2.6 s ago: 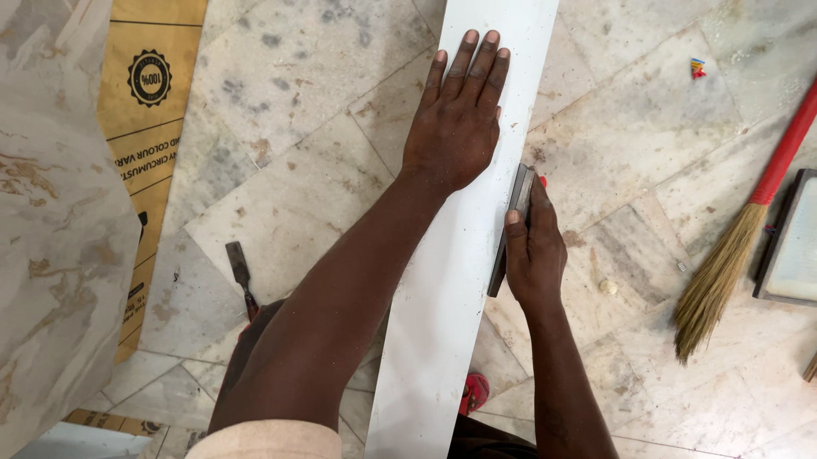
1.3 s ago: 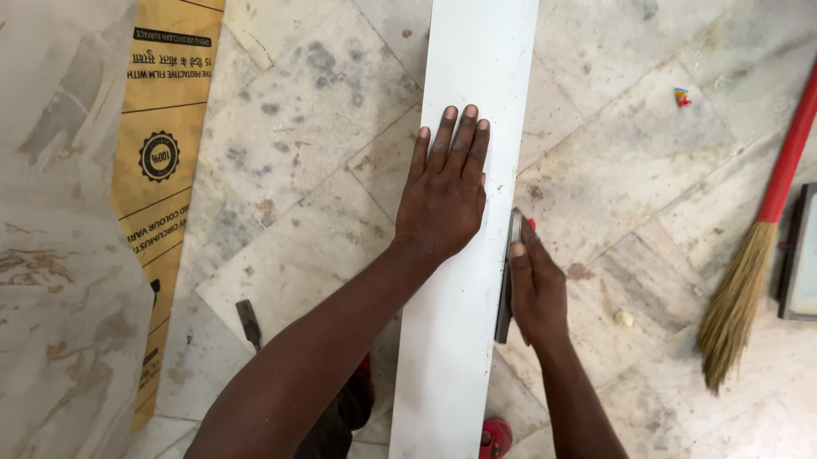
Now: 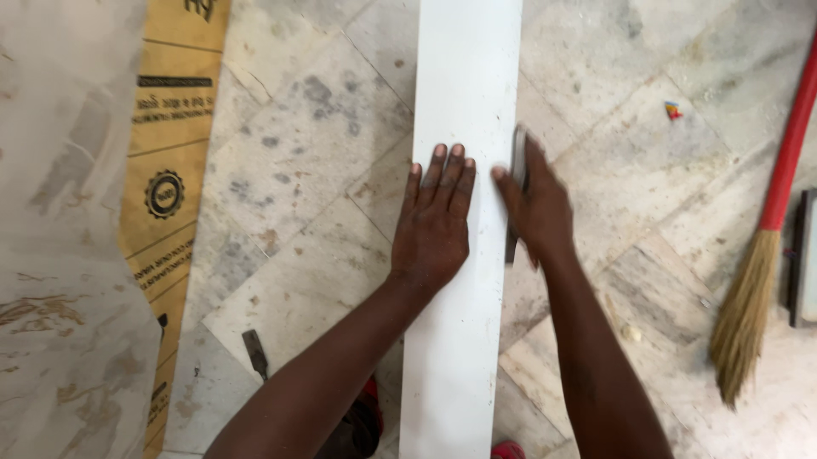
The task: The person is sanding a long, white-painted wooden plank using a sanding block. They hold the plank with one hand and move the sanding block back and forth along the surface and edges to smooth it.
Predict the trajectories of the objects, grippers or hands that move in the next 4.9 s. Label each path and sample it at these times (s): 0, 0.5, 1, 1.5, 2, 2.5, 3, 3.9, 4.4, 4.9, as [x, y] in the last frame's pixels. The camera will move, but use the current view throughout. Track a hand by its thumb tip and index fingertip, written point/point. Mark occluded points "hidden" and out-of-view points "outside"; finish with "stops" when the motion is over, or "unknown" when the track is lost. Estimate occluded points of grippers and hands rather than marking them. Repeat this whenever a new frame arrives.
long white-faced wooden plank: [460, 242] [462, 243] [465, 219] [469, 182] [475, 184] [472, 178] [466, 192] [465, 223] [463, 223] [473, 221]
metal hand plane with red-orange parts: [517, 195] [520, 241] [522, 170] [534, 62] [529, 183] [531, 73] [508, 277] [487, 415] [511, 250] [509, 451]
left hand: [454, 208]/[465, 161] [466, 210]/[471, 164] [459, 211]/[471, 165] [465, 214]/[473, 161] [470, 208]/[477, 156] [464, 205]/[476, 154] [457, 200]/[471, 147] [460, 193]/[481, 143] [458, 201]/[482, 154] [458, 191]/[487, 149]
right hand: [493, 167]/[527, 130] [494, 218]/[527, 177] [501, 142]/[532, 112] [513, 29]/outside [507, 153]/[540, 116] [512, 36]/[542, 12] [489, 254]/[515, 213] [464, 398]/[496, 356] [493, 236]/[532, 193] [515, 430]/[521, 392]

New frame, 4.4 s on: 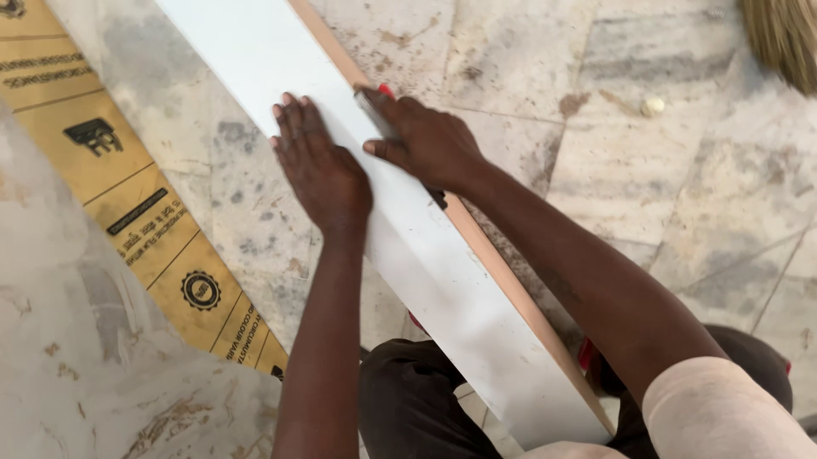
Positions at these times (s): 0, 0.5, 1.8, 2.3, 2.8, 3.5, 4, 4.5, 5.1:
long white-faced wooden plank: [351, 159] [358, 150] [374, 166] [390, 176] [398, 188] [404, 199] [394, 202] [381, 207] [413, 255]
metal hand plane with red-orange parts: [398, 143] [563, 303] [528, 281] [526, 280] [535, 256] [531, 255] [527, 251] [538, 276] [551, 331]
left hand: [329, 148]/[301, 98] [308, 143]/[288, 93] [386, 188]/[403, 171] [419, 220]/[426, 207] [484, 330]/[498, 315] [523, 383]/[533, 370] [550, 428]/[561, 419] [525, 388]/[491, 356] [534, 380]/[496, 351]
right hand: [366, 149]/[367, 84] [545, 282]/[545, 243] [509, 275]/[500, 242] [507, 273]/[498, 240] [522, 251]/[518, 218] [519, 251]/[519, 215] [515, 249]/[517, 213] [523, 268]/[522, 236] [532, 327]/[526, 289]

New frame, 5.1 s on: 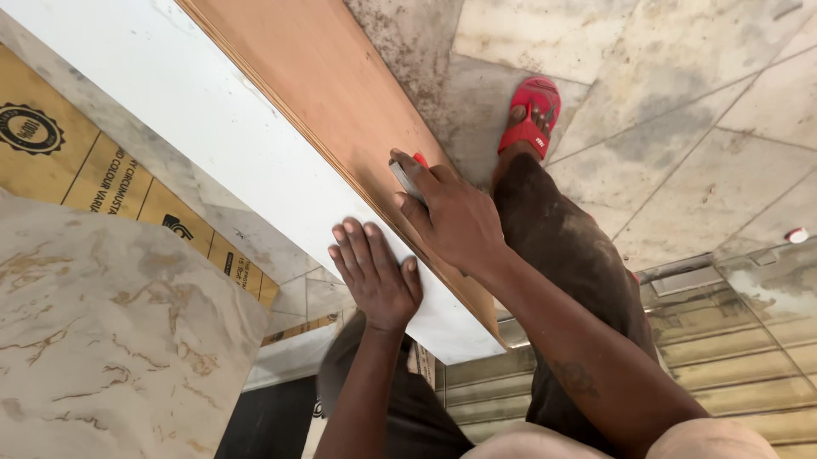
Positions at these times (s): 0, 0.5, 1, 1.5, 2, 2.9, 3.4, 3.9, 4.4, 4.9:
long white-faced wooden plank: [243, 102] [299, 135] [354, 222] [333, 164] [329, 170] [261, 117] [268, 126] [250, 107] [240, 90] [212, 66]
metal hand plane with red-orange parts: [421, 198] [502, 225] [504, 245] [472, 231] [474, 210] outside [463, 209] outside [444, 183] outside
left hand: [407, 249]/[364, 220] [465, 258]/[460, 241] [464, 299]/[463, 296] [366, 179]/[329, 149] [342, 158]/[283, 137] [331, 153]/[271, 126] [322, 151]/[262, 121] [331, 156]/[271, 123] [246, 80]/[185, 37] [236, 69]/[149, 17]
right hand: [398, 193]/[395, 146] [481, 210]/[497, 162] [496, 228]/[493, 181] [453, 228]/[440, 180] [459, 212]/[445, 157] outside [448, 208]/[430, 164] outside [424, 177]/[400, 131] outside

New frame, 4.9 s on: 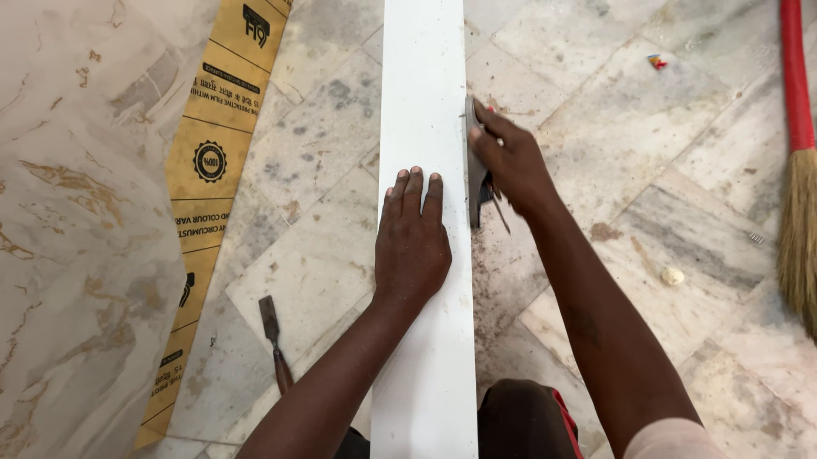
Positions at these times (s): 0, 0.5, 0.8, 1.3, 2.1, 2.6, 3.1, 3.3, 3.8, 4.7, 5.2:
long white-faced wooden plank: [425, 210] [423, 223] [424, 199] [425, 209] [427, 241] [429, 231] [431, 221] [432, 221] [432, 216] [439, 211] [438, 229]
metal hand plane with red-orange parts: [479, 162] [482, 292] [483, 198] [484, 143] [483, 336] [483, 257] [481, 218] [481, 155] [486, 352] [486, 292] [483, 161]
right hand: [474, 127]/[479, 101] [481, 275]/[484, 241] [479, 167]/[487, 143] [478, 113]/[483, 89] [479, 313]/[480, 269] [475, 235]/[479, 198] [476, 193]/[480, 160] [479, 124]/[482, 100] [484, 334]/[486, 290] [484, 273]/[483, 231] [478, 125]/[484, 100]

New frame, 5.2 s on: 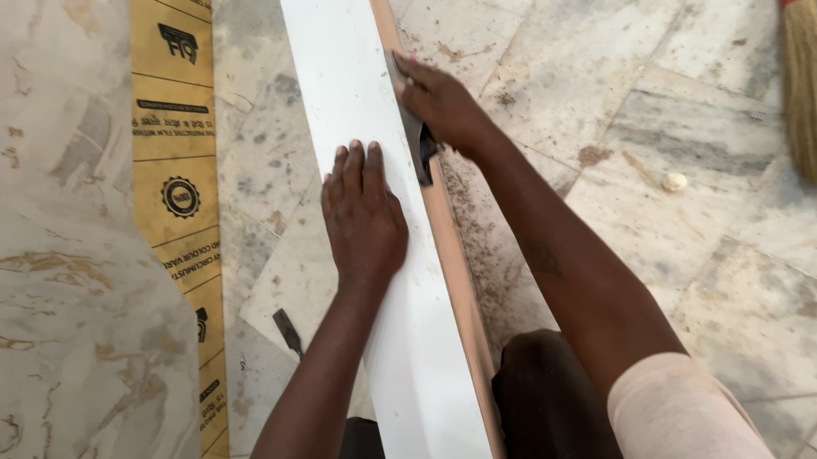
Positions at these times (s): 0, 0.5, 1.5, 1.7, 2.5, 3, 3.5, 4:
long white-faced wooden plank: [380, 204] [389, 230] [396, 247] [402, 241] [429, 236] [439, 241] [449, 248] [432, 251]
metal hand plane with red-orange parts: [414, 119] [494, 445] [516, 315] [618, 343] [673, 424] [604, 451] outside [523, 296]
left hand: [381, 187]/[368, 146] [374, 175]/[361, 139] [399, 170]/[376, 131] [440, 194]/[400, 143] [475, 384]/[489, 364] [481, 372]/[492, 342] [489, 310]/[474, 263] [477, 311]/[466, 267]
right hand: [393, 83]/[395, 53] [477, 437]/[466, 374] [525, 277]/[515, 245] [645, 317]/[615, 264] [698, 403]/[688, 324] [598, 417]/[585, 350] [575, 445]/[561, 388] [510, 279]/[511, 234]

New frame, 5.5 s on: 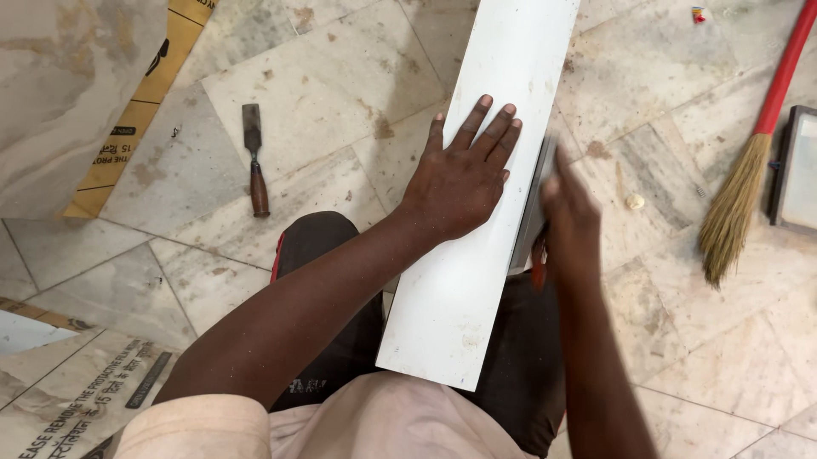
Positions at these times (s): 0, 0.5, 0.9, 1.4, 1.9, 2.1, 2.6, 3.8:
long white-faced wooden plank: [507, 89] [502, 86] [515, 78] [523, 80] [520, 95] [532, 107] [538, 130] [514, 175]
metal hand plane with red-orange parts: [536, 207] [570, 83] [522, 266] [575, 108] [565, 197] [561, 194] [551, 194] [533, 197]
left hand: [503, 175]/[512, 124] [503, 181]/[510, 127] [505, 181]/[515, 126] [507, 174]/[521, 115] [495, 158]/[512, 104] [501, 157]/[532, 128] [483, 237]/[505, 229] [450, 378]/[468, 305]
right hand: [548, 184]/[560, 158] [588, 55]/[593, 30] [538, 241]/[552, 211] [617, 71]/[606, 53] [608, 179]/[590, 152] [599, 179]/[588, 152] [579, 176]/[575, 149] [560, 180]/[552, 157]

